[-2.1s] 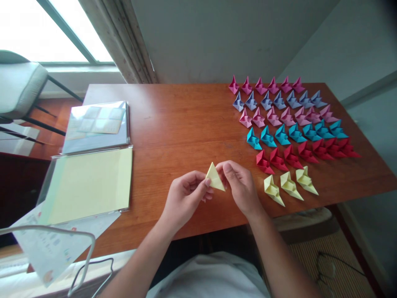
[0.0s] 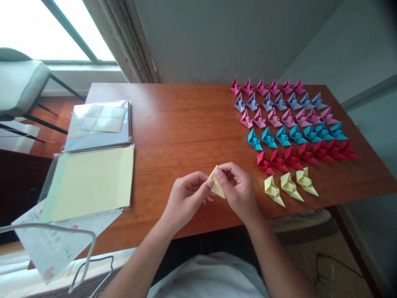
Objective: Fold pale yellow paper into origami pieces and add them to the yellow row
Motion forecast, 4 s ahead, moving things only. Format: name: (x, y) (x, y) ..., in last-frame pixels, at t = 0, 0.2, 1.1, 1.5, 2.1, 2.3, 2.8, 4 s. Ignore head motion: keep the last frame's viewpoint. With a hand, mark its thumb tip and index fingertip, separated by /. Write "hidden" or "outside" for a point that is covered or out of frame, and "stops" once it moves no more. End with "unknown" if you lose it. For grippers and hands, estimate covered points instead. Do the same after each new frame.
pale yellow folded paper: (216, 182) (212, 178) (215, 177) (215, 177) (213, 176) (213, 177) (214, 177) (207, 182)
left hand: (219, 183)/(214, 191) (213, 178)/(211, 187) (213, 176)/(210, 186) (212, 175)/(212, 185) (211, 178)/(208, 189) (209, 175)/(209, 187) (207, 177)/(211, 180) (206, 182)/(213, 176)
right hand: (216, 172)/(215, 178) (214, 174)/(212, 179) (217, 173)/(217, 179) (217, 174)/(217, 180) (216, 179)/(214, 186) (220, 177)/(217, 188) (219, 179)/(214, 181) (213, 183)/(207, 179)

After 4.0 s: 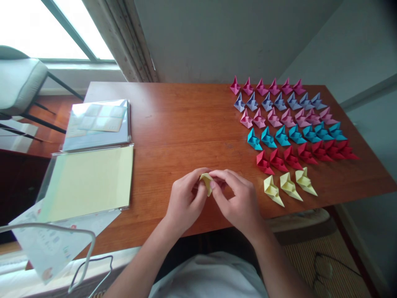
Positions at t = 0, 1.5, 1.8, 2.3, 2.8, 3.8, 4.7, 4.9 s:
pale yellow folded paper: (207, 182) (209, 176) (213, 178) (216, 176) (216, 176) (213, 177) (213, 178) (213, 180)
left hand: (206, 182)/(213, 176) (218, 185)/(214, 165) (219, 185)/(214, 178) (218, 183)/(213, 192) (218, 182)/(213, 192) (215, 183)/(209, 194) (220, 186)/(208, 193) (221, 187)/(210, 194)
right hand: (213, 183)/(207, 178) (222, 185)/(211, 176) (217, 177)/(217, 175) (220, 176)/(219, 175) (216, 178)/(216, 184) (214, 176)/(212, 179) (214, 179)/(214, 182) (217, 174)/(216, 181)

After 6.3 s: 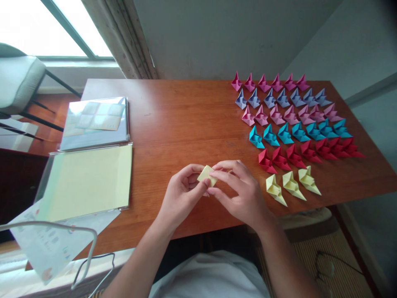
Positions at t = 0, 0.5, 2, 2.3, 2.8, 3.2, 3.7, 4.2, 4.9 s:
pale yellow folded paper: (207, 176) (208, 181) (208, 184) (207, 183) (210, 184) (211, 183) (211, 182) (209, 178) (217, 174)
left hand: (218, 183)/(211, 175) (214, 178)/(212, 179) (217, 179)/(210, 178) (215, 178)/(208, 177) (218, 181)/(211, 180) (218, 183)/(215, 178) (215, 181)/(215, 176) (213, 178)/(210, 172) (219, 182)/(216, 189)
right hand: (212, 187)/(208, 176) (217, 190)/(207, 180) (215, 187)/(206, 185) (215, 194)/(205, 186) (215, 187)/(207, 188) (215, 178)/(213, 183) (214, 180)/(215, 183) (212, 176)/(212, 175) (214, 177)/(215, 161)

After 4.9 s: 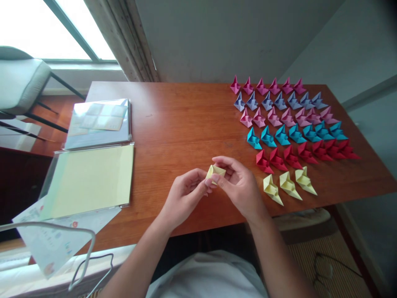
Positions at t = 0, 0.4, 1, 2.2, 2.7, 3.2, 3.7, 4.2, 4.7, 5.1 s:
left hand: (217, 180)/(214, 187) (217, 182)/(217, 190) (218, 183)/(216, 191) (217, 183)/(214, 191) (213, 179)/(210, 188) (207, 174)/(206, 181) (214, 183)/(213, 186) (207, 184)/(217, 174) (215, 179)/(214, 180) (216, 182)/(212, 184)
right hand: (212, 176)/(213, 160) (213, 175)/(213, 174) (212, 175)/(212, 179) (212, 172)/(213, 181) (210, 176)/(214, 187) (210, 178)/(215, 188) (213, 176)/(213, 179) (221, 172)/(218, 176) (218, 180)/(213, 182) (216, 176)/(214, 182)

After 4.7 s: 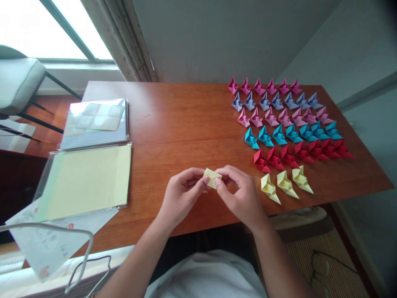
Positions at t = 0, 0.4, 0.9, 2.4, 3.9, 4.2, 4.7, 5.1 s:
pale yellow folded paper: (212, 178) (209, 178) (205, 174) (201, 172) (207, 173) (209, 175) (209, 178) (210, 179)
left hand: (213, 179)/(213, 180) (214, 181)/(210, 183) (209, 180)/(208, 183) (208, 177)/(204, 177) (210, 179)/(210, 171) (212, 181)/(213, 172) (213, 180)/(211, 182) (212, 180)/(213, 182)
right hand: (216, 180)/(212, 181) (214, 175)/(213, 181) (212, 173)/(211, 182) (209, 177)/(204, 176) (211, 174)/(210, 177) (212, 176)/(211, 180) (211, 178)/(211, 183) (209, 177)/(211, 179)

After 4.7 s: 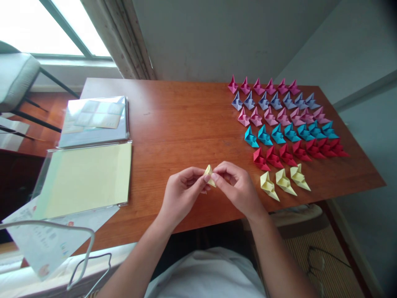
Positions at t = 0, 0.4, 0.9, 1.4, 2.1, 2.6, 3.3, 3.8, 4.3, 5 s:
left hand: (214, 177)/(212, 179) (213, 178)/(214, 180) (213, 178)/(214, 182) (215, 180)/(217, 181) (212, 176)/(212, 174) (214, 177)/(212, 175) (214, 179)/(212, 168) (214, 179)/(211, 179) (215, 179)/(210, 177) (212, 180)/(212, 173)

